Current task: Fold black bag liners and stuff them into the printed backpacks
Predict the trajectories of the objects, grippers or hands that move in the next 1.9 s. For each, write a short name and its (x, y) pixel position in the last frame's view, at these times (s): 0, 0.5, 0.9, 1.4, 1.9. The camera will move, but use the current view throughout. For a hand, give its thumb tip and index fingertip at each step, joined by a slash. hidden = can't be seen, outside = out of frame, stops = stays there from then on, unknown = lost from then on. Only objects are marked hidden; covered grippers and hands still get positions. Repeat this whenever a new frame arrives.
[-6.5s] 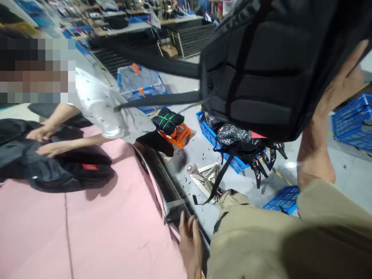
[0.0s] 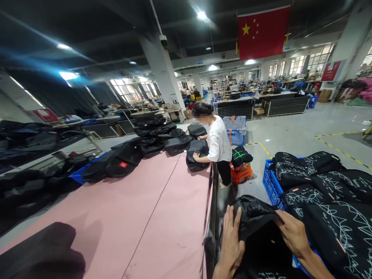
black lined backpack with white print: (262, 240) (252, 204) (249, 205) (251, 215) (247, 211)
left hand: (241, 242)/(240, 210) (239, 191)/(242, 193) (242, 190)/(240, 197) (240, 198)/(234, 208) unknown
right hand: (276, 217)/(270, 213) (256, 187)/(263, 194) (248, 180)/(253, 188) (267, 203)/(262, 205) (257, 189)/(256, 203)

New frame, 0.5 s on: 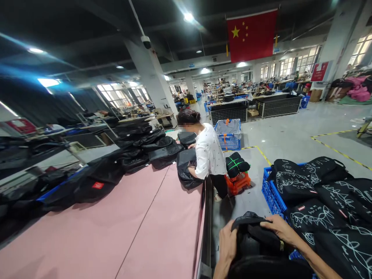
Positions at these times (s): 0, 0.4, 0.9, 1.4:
black lined backpack with white print: (255, 248) (251, 246) (255, 261) (249, 259)
left hand: (237, 227)/(241, 228) (240, 221)/(238, 231) (238, 241)/(231, 251) unknown
right hand: (258, 221)/(268, 230) (247, 206)/(255, 216) (273, 237)/(267, 236) (260, 222)/(260, 242)

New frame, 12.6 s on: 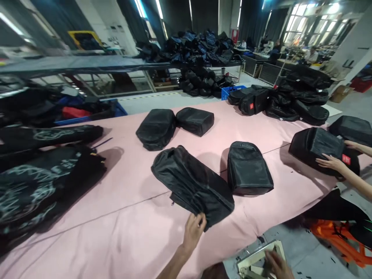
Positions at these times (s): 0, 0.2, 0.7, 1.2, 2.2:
black lined backpack with white print: (193, 186) (236, 212) (264, 252) (257, 246) outside
left hand: (201, 217)/(205, 218) (228, 269)/(234, 270) (271, 278)/(244, 245) (239, 247)/(233, 227) outside

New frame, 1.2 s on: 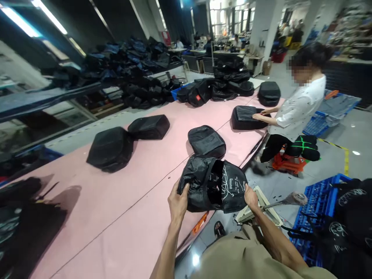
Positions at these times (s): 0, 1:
black lined backpack with white print: (212, 184) (274, 226)
left hand: (187, 183)/(184, 178) (272, 212)/(279, 187)
right hand: (245, 186)/(243, 191) (311, 216)/(302, 210)

